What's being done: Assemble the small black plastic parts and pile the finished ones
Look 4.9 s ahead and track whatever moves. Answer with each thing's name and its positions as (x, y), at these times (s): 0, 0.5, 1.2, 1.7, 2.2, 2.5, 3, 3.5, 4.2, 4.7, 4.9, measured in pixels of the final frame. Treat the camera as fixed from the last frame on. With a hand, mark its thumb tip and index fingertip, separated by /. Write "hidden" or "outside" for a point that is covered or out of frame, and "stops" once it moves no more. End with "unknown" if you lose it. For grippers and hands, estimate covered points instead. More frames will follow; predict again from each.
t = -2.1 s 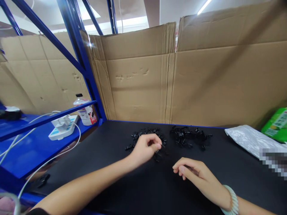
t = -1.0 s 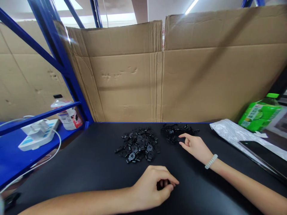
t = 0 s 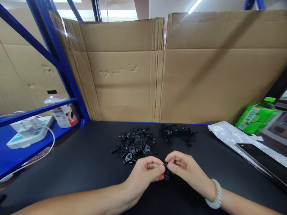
small black plastic part: (166, 170) (167, 173) (166, 171) (167, 170) (166, 171) (163, 166) (128, 133) hidden hidden hidden hidden
small black plastic part: hidden hidden hidden hidden hidden hidden hidden hidden (192, 140) (170, 168) (168, 175)
left hand: (168, 168)/(165, 168) (171, 172)/(165, 171) (167, 169)/(164, 169) (168, 170)/(164, 169) (167, 170)/(164, 169) (161, 162)/(160, 163) (131, 128)/(132, 129) (159, 156)/(164, 156) (175, 189)/(180, 190) (167, 161)/(172, 166) (169, 171)/(171, 165)
right hand: (167, 165)/(167, 165) (166, 167)/(166, 172) (166, 166)/(165, 169) (168, 167)/(166, 171) (167, 167)/(166, 172) (167, 169)/(162, 164) (169, 161)/(165, 163) (197, 131)/(206, 143) (190, 143)/(194, 139) (177, 169)/(168, 163) (176, 172)/(166, 173)

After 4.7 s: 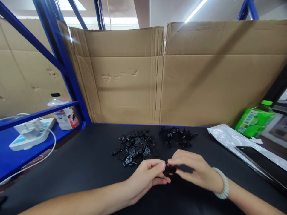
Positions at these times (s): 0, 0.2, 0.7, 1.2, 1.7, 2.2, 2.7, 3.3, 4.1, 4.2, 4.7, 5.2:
small black plastic part: (170, 170) (168, 177) (166, 172) (167, 174) (151, 156) (137, 140) hidden hidden hidden hidden hidden hidden
small black plastic part: hidden hidden hidden hidden hidden hidden (190, 142) (177, 151) (166, 173) (166, 172) (167, 174) (167, 176)
left hand: (167, 163)/(171, 168) (169, 172)/(170, 167) (168, 173)/(163, 168) (168, 171)/(164, 171) (154, 152)/(156, 151) (139, 137)/(142, 135) (165, 189)/(176, 190) (164, 173)/(168, 166) (166, 171)/(161, 163) (165, 170)/(160, 162) (164, 174)/(162, 168) (164, 175)/(162, 170)
right hand: (177, 171)/(167, 165) (176, 174)/(166, 175) (166, 170)/(168, 173) (166, 173)/(170, 176) (169, 166)/(165, 170) (169, 164)/(168, 171) (187, 142)/(191, 140) (178, 155)/(171, 145) (168, 173)/(165, 168) (168, 174)/(164, 168) (168, 177)/(168, 175) (169, 178)/(169, 176)

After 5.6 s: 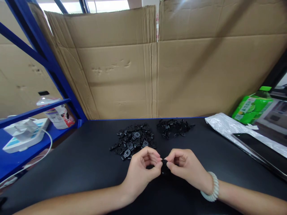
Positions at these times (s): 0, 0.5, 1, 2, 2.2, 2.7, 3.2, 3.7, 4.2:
small black plastic part: (165, 167) (165, 166) (129, 132) hidden hidden hidden hidden hidden hidden
small black plastic part: hidden hidden hidden (174, 131) (170, 139) (167, 158) (165, 161) (164, 162) (165, 164)
left hand: (163, 164)/(160, 159) (165, 163)/(165, 164) (134, 127)/(133, 128) (165, 174)/(171, 171) (162, 161)/(164, 151) (162, 157)/(163, 158) (164, 161)/(163, 157) (164, 163)/(163, 159) (165, 164)/(163, 162)
right hand: (166, 165)/(167, 166) (167, 166)/(169, 167) (166, 160)/(171, 172) (177, 135)/(175, 135) (176, 140)/(174, 140) (167, 157)/(166, 160) (164, 162)/(164, 167) (165, 161)/(160, 163) (165, 160)/(160, 167)

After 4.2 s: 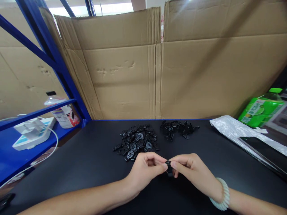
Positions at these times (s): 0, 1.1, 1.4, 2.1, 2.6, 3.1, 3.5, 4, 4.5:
small black plastic part: hidden hidden hidden (173, 142) (167, 165) (169, 170) (146, 149) hidden hidden
left hand: (169, 167)/(167, 164) (127, 134)/(129, 131) (163, 170)/(168, 167) (170, 171)/(170, 158) (168, 165)/(166, 168) (169, 168)/(169, 171) (150, 139)/(150, 142) (145, 137)/(149, 132) (168, 182)/(177, 178)
right hand: (169, 162)/(165, 169) (169, 162)/(163, 165) (175, 149)/(170, 142) (175, 147)/(176, 147) (169, 167)/(168, 163) (170, 165)/(170, 168) (171, 157)/(166, 162) (174, 150)/(169, 149) (178, 139)/(172, 139)

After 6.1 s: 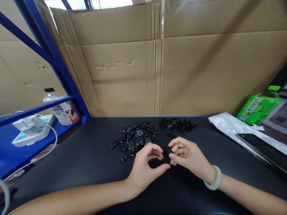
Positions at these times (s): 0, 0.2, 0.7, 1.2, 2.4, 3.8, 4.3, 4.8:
small black plastic part: (171, 136) (171, 136) (171, 136) (171, 136) (170, 138) (167, 160) (140, 138) hidden
left hand: (168, 165)/(163, 153) (162, 152)/(159, 152) (166, 158)/(167, 158) (166, 158)/(167, 158) (164, 163)/(171, 155) (168, 159)/(166, 154) (142, 134)/(144, 134) (169, 178)/(179, 175)
right hand: (168, 155)/(170, 148) (168, 162)/(166, 153) (167, 158)/(167, 161) (166, 160)/(169, 164) (174, 138)/(173, 139) (168, 157)/(168, 158) (170, 151)/(166, 153) (204, 116)/(204, 126)

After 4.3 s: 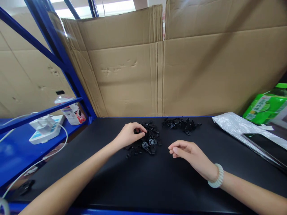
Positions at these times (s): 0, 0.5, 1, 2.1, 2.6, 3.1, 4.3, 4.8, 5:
small black plastic part: hidden hidden (187, 125) (168, 152) (170, 159) (170, 161) hidden hidden hidden
left hand: (145, 133)/(147, 132) (171, 175)/(181, 172) (170, 175)/(179, 171) (170, 157)/(164, 159) (170, 156)/(169, 157) (169, 158)/(169, 160) (170, 171)/(179, 170) stops
right hand: (172, 149)/(169, 151) (206, 115)/(207, 125) (189, 126)/(186, 126) (170, 153)/(167, 152) (169, 155)/(170, 160) (170, 155)/(173, 162) (200, 124)/(197, 124) (195, 124)/(194, 126) (196, 121)/(196, 122)

